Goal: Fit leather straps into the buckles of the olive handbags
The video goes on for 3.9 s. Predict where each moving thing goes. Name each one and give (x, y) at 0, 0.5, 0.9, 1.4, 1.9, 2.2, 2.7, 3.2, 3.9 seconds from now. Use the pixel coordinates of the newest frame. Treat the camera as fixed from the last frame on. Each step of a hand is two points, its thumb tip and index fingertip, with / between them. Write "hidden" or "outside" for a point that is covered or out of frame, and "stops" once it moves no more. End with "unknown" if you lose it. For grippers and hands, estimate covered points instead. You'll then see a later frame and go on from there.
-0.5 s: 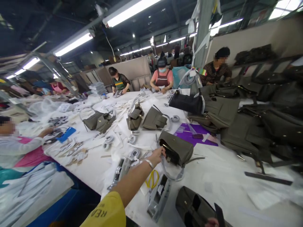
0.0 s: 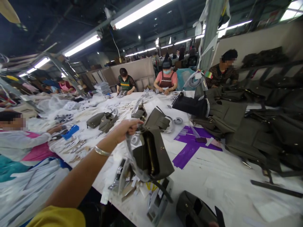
olive handbag with wrapped strap: (154, 154) (113, 115) (138, 121) hidden hidden hidden hidden hidden hidden
olive handbag: hidden (205, 225) outside outside outside outside outside outside outside
plastic-wrapped olive leather strap: hidden (230, 226) outside outside outside outside outside outside outside
left hand: (139, 119)/(140, 122) (120, 104)/(116, 106) (212, 221)/(219, 211) outside outside outside outside outside outside

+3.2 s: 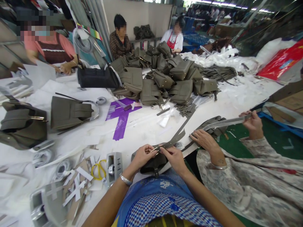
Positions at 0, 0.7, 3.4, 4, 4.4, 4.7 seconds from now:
olive handbag: (151, 162) (151, 163) (153, 166) (150, 160) (153, 158) (162, 154)
plastic-wrapped olive leather strap: (173, 141) (168, 146) (174, 150) (132, 160) (157, 149) (168, 134)
right hand: (162, 149)/(160, 152) (159, 152)/(156, 150) (151, 159)/(153, 157) (151, 157)/(148, 151) (164, 151)/(161, 148) (164, 126)/(160, 126)

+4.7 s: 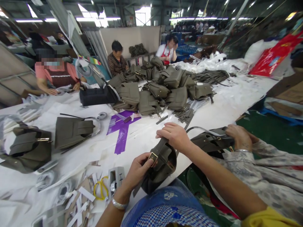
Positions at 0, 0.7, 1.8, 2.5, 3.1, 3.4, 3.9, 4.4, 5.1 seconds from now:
olive handbag: (160, 165) (159, 159) (164, 162) (166, 162) (166, 158) (164, 159) (160, 157) (158, 176) (158, 177)
plastic-wrapped olive leather strap: (163, 144) (167, 137) (166, 140) (165, 138) (163, 141) (163, 144) (163, 145) (169, 141) (173, 144)
left hand: (154, 159)/(156, 161) (160, 161)/(163, 166) (157, 158)/(164, 151) (160, 158)/(163, 156) (157, 166)/(159, 163) (156, 171)/(157, 168) (156, 172)/(155, 170) (159, 171)/(159, 163) (159, 173)/(159, 167)
right hand: (159, 137)/(155, 136) (168, 140)/(160, 143) (161, 166)/(154, 165) (162, 164)/(157, 165) (157, 172)/(155, 171) (159, 170)/(155, 167) (158, 171)/(155, 167) (164, 167)/(158, 160) (164, 174)/(160, 166)

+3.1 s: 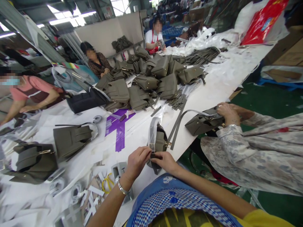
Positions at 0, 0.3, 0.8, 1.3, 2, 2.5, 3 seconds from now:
olive handbag: (158, 146) (157, 147) (154, 146) (149, 163) (150, 165) (150, 164) (150, 159)
plastic-wrapped olive leather strap: (153, 131) (154, 134) (156, 135) (155, 130) (160, 132) stops
left hand: (150, 154)/(152, 152) (151, 159)/(151, 157) (152, 161)/(152, 159) (150, 158)/(150, 152) (150, 160)/(151, 155) (150, 162)/(150, 158) (150, 163)/(151, 161)
right hand: (152, 160)/(150, 160) (153, 158)/(150, 156) (153, 159)/(151, 156) (153, 154)/(149, 149) (154, 160)/(151, 154) stops

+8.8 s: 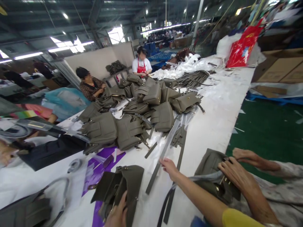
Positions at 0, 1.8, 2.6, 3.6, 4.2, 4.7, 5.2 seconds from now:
olive handbag: (119, 189) outside outside outside outside stops
plastic-wrapped olive leather strap: (162, 156) (176, 180) (176, 180) (178, 195) (178, 187) outside outside
left hand: (122, 209)/(124, 193) outside outside/(139, 221) outside/(161, 217) (175, 214)/(175, 196) outside outside
right hand: (160, 158)/(162, 163) (162, 213)/(157, 212) outside/(145, 226) (178, 190)/(176, 175) (178, 201)/(175, 179) (181, 177)/(176, 175) (155, 200)/(152, 198)

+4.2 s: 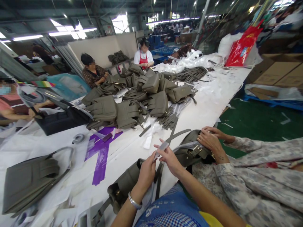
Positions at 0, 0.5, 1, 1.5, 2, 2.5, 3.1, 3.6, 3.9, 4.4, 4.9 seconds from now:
olive handbag: (127, 186) (127, 186) (127, 186) (127, 186) (129, 183) (131, 189) (124, 197) (107, 203) (100, 209) (131, 199) (134, 197)
plastic-wrapped olive leather strap: (162, 149) (142, 168) (106, 172) (132, 164) (94, 185) (89, 189) (75, 207) (69, 216) (66, 219) (78, 208) (85, 203)
left hand: (157, 161)/(158, 152) (139, 165)/(144, 175) (83, 181)/(81, 177) (131, 163)/(133, 168) (137, 165)/(140, 165) (139, 169)/(137, 179) (144, 181)/(142, 179) (142, 181)/(140, 181) (142, 179)/(142, 179) (140, 179)/(137, 180) unknown
right hand: (159, 149)/(160, 140) (163, 134)/(160, 135) (143, 147)/(140, 148) (141, 152)/(139, 152) (144, 168)/(141, 162) (141, 177)/(142, 170) (143, 182)/(141, 179) unknown

